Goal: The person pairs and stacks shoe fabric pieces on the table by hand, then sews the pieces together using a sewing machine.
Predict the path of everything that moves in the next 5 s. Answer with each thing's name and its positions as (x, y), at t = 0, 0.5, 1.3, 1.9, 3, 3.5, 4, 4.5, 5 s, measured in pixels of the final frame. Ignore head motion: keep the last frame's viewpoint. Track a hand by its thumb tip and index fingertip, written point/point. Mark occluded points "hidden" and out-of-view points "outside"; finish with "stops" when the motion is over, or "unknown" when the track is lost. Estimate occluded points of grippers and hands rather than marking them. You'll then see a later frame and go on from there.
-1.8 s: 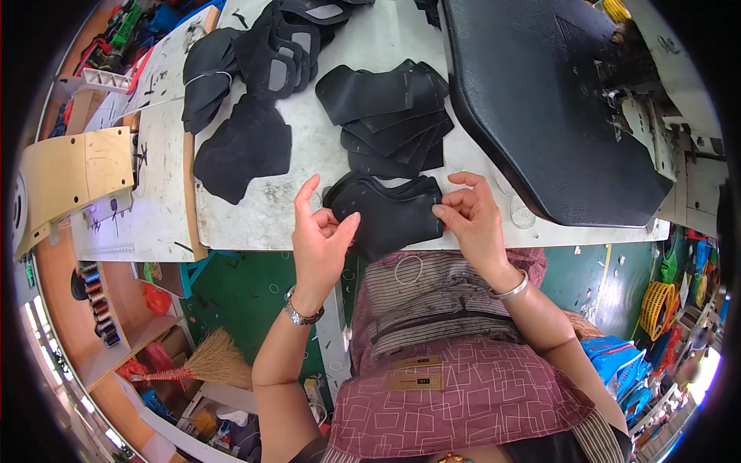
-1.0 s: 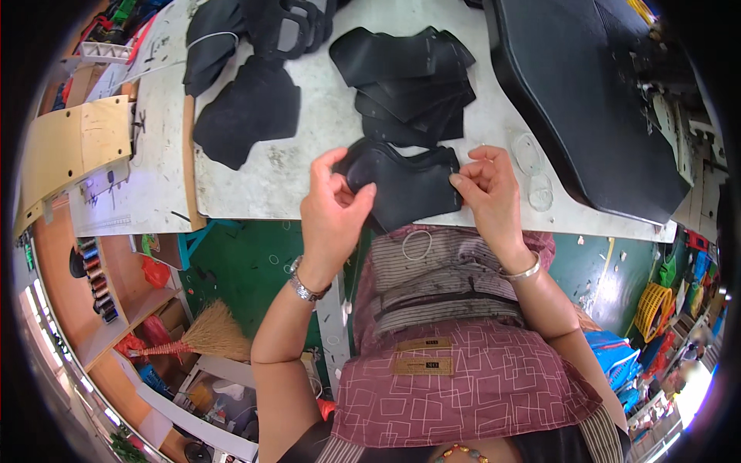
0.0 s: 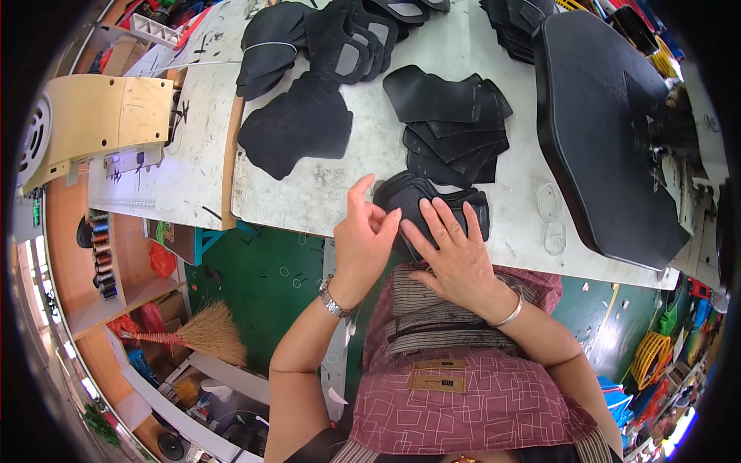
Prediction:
black fabric lining piece: (295, 130) (299, 120) (300, 125) (436, 200) hidden hidden hidden hidden hidden
black leather shoe piece: (432, 96) (432, 96) (440, 92) (436, 243) (433, 222) (424, 208) (430, 205) (368, 230) (193, 173)
left hand: (396, 214)/(370, 178) (309, 148)/(301, 135) (301, 146)/(295, 142) (410, 243)/(369, 181) (402, 215)/(367, 173) (466, 267)/(469, 203) (446, 239)/(477, 202) (335, 240)/(362, 222) (290, 143)/(271, 119)
right hand: (415, 278)/(408, 222) (423, 239)/(420, 199) (461, 98)/(473, 82) (484, 240)/(481, 217) (482, 217)/(495, 197) (481, 213)/(485, 193) (492, 194)/(496, 192) (527, 148)/(535, 127) (465, 116)/(479, 81)

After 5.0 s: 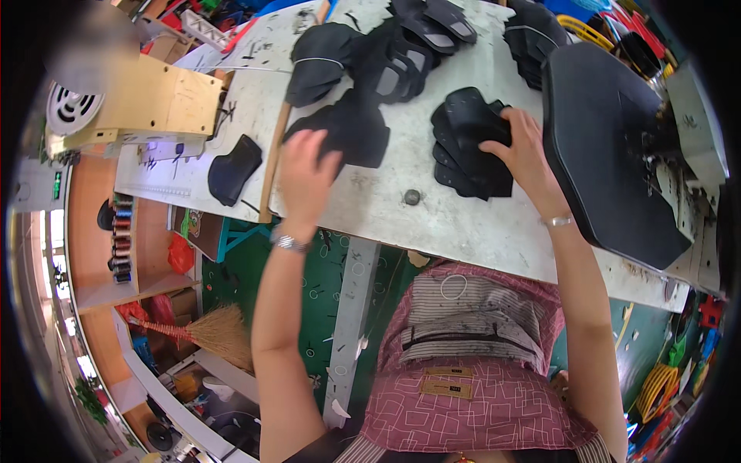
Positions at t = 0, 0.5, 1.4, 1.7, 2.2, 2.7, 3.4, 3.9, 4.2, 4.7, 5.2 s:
black fabric lining piece: (342, 137) (460, 205) (473, 230) (473, 230) (473, 230) hidden hidden hidden hidden hidden hidden
black leather shoe piece: (477, 122) (527, 166) (466, 301) (471, 331) (462, 264) (459, 240) (458, 234) hidden hidden hidden hidden
black fabric lining piece: hidden hidden (350, 143) (350, 143) (350, 143) (350, 143) (350, 143) (472, 229) stops
black leather shoe piece: hidden hidden (480, 143) (480, 143) (480, 143) (480, 143) (480, 143) (483, 140) (460, 206) (481, 269) (505, 292)
left hand: (334, 156)/(320, 132) (458, 244)/(460, 238) (436, 314)/(450, 298) (429, 350)/(457, 332) (425, 250)/(431, 239) (429, 228)/(413, 196) (387, 171)/(374, 154) (465, 260)/(470, 248) (431, 205)/(414, 167) (453, 280)/(461, 274) (482, 313)/(492, 304)
right hand: (489, 144)/(502, 114) (538, 187)/(541, 183) (506, 276)/(505, 282) (602, 236)/(598, 240) (501, 274)/(515, 237) (501, 241)/(509, 231) (443, 306)/(434, 253) (505, 150)/(519, 134) (492, 202)/(499, 189) (518, 228)/(511, 232) (540, 241)/(536, 253)

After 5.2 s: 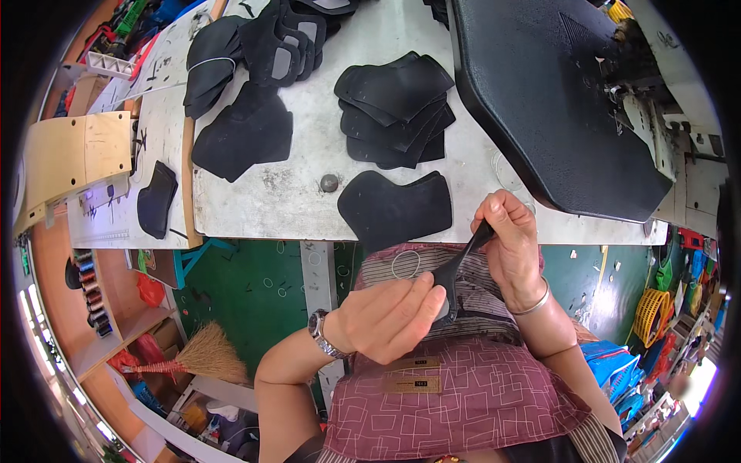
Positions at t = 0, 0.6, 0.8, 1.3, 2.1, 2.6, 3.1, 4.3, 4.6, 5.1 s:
black leather shoe piece: (446, 275) (411, 274) (402, 267) (420, 275) (393, 220) (393, 218) (387, 206) hidden hidden hidden
black fabric lining piece: (243, 139) (243, 139) (243, 139) (243, 139) (243, 139) (243, 139) (242, 131) (392, 211) stops
black leather shoe piece: (397, 88) (397, 88) (397, 88) (397, 88) (397, 88) (397, 88) (397, 88) (412, 266) (439, 294) (423, 283)
left hand: (428, 300)/(434, 291) (381, 268)/(377, 253) (353, 258)/(368, 239) (316, 248)/(258, 198) (348, 219)/(327, 183) (348, 216)/(328, 185) (261, 149)/(252, 134) (377, 271)/(379, 257) (403, 317)/(420, 306) (379, 283)/(371, 266)
right hand: (486, 199)/(483, 214) (462, 255)/(469, 196) (456, 265)/(462, 213) (432, 274)/(420, 248) (443, 226)/(458, 200) (442, 223)/(452, 202) (394, 285)/(361, 235) (450, 238)/(451, 237) (485, 223)/(485, 234) (529, 199)/(539, 178)

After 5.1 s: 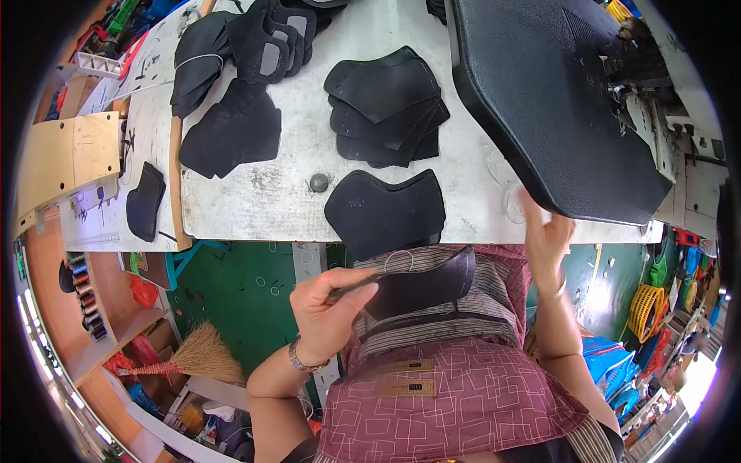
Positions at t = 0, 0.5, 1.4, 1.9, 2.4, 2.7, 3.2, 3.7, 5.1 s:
black leather shoe piece: (417, 287) (386, 221) (379, 216) (388, 215) hidden hidden hidden hidden hidden
black fabric lining piece: (230, 137) (230, 137) (230, 137) (254, 135) (388, 206) (388, 206) (388, 206) (388, 206) hidden
black leather shoe piece: (381, 86) (381, 86) (381, 86) (386, 82) (389, 245) (411, 290) (402, 312) (388, 230) (382, 230)
left hand: (371, 287)/(364, 269) (345, 220)/(321, 186) (337, 211)/(312, 172) (270, 161)/(265, 155) (359, 253)/(354, 234) (373, 291)/(378, 277) (378, 322)/(388, 316) (352, 240)/(320, 201) (386, 246)/(418, 222)
right hand: (525, 198)/(536, 177) (439, 213)/(456, 169) (415, 240)/(398, 222) (407, 91)/(417, 64) (439, 245)/(431, 226) (460, 226)/(469, 230) (527, 175)/(537, 159) (447, 214)/(457, 179) (424, 105)/(428, 85)

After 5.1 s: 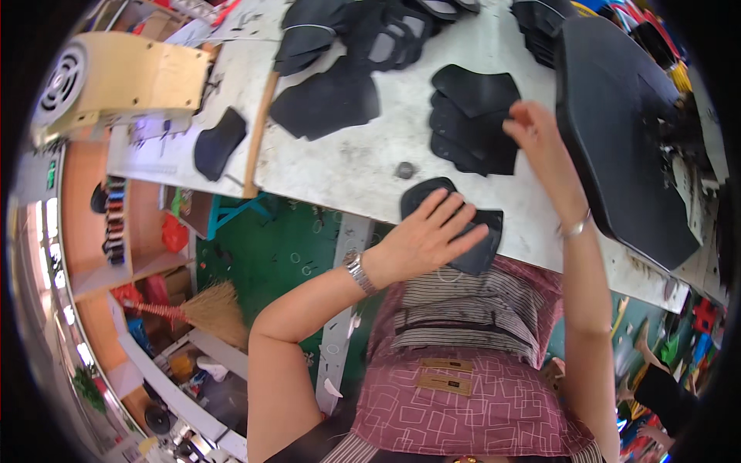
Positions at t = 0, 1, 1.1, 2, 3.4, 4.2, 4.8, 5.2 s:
black leather shoe piece: (454, 225) (215, 152) stops
black fabric lining piece: (324, 102) (337, 112) (356, 129) (478, 213) hidden hidden hidden hidden
black leather shoe piece: (475, 90) (497, 192) (497, 198) (489, 289) (457, 219) hidden hidden hidden
black fabric lining piece: hidden hidden hidden (358, 131) (358, 131) (461, 212) (469, 213) (469, 213)
black leather shoe piece: hidden hidden hidden (466, 119) (466, 119) (467, 121) (466, 283) (490, 311)
left hand: (446, 244)/(481, 228) (339, 144)/(338, 139) (339, 147)/(337, 142) (459, 307)/(476, 299) (422, 207)/(406, 164) (456, 245)/(458, 232) (447, 279)/(455, 269) (461, 327)/(478, 324)
right hand: (507, 128)/(513, 111) (523, 226)/(529, 216) (544, 206)/(547, 197) (533, 247)/(524, 246) (495, 224)/(505, 208) (497, 130)/(502, 106) (503, 276)/(514, 272) (544, 249)/(539, 271)

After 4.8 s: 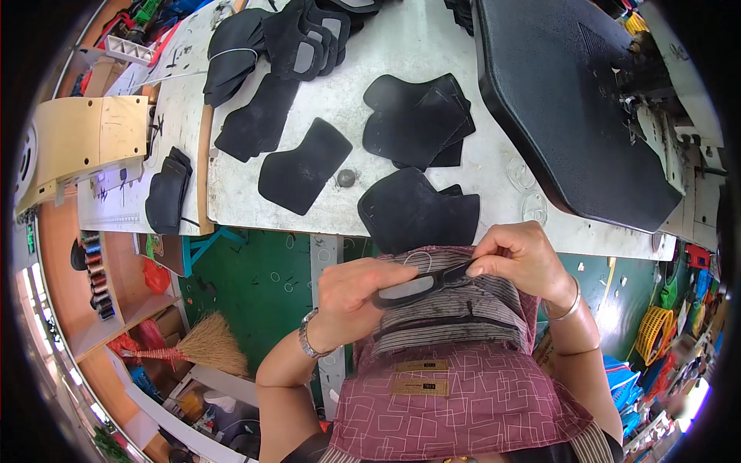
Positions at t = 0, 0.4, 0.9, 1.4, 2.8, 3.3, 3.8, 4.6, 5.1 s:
black leather shoe piece: (426, 285) (455, 311) (435, 298) (426, 265) (424, 214) (418, 214) hidden hidden hidden
black fabric lining piece: (304, 168) (304, 168) (304, 168) (304, 168) (304, 168) (307, 159) (415, 208) (421, 212) (421, 212)
black leather shoe piece: (413, 125) (413, 125) (413, 125) (413, 125) (413, 125) (413, 125) (411, 118) (423, 311) (416, 219)
left hand: (406, 284)/(410, 273) (429, 331)/(445, 326) (412, 341)/(426, 332) (397, 263)/(393, 236) (391, 201)/(367, 157) (316, 185)/(309, 167) (409, 248)/(406, 222) (403, 320)/(412, 300) (373, 215)/(338, 176)
right hand: (467, 270)/(478, 262) (505, 235)/(504, 259) (512, 229)/(511, 229) (477, 259)/(475, 236) (472, 207)/(482, 191) (451, 161)/(448, 126) (448, 144)/(447, 124) (546, 207)/(529, 205) (467, 216)/(482, 186)

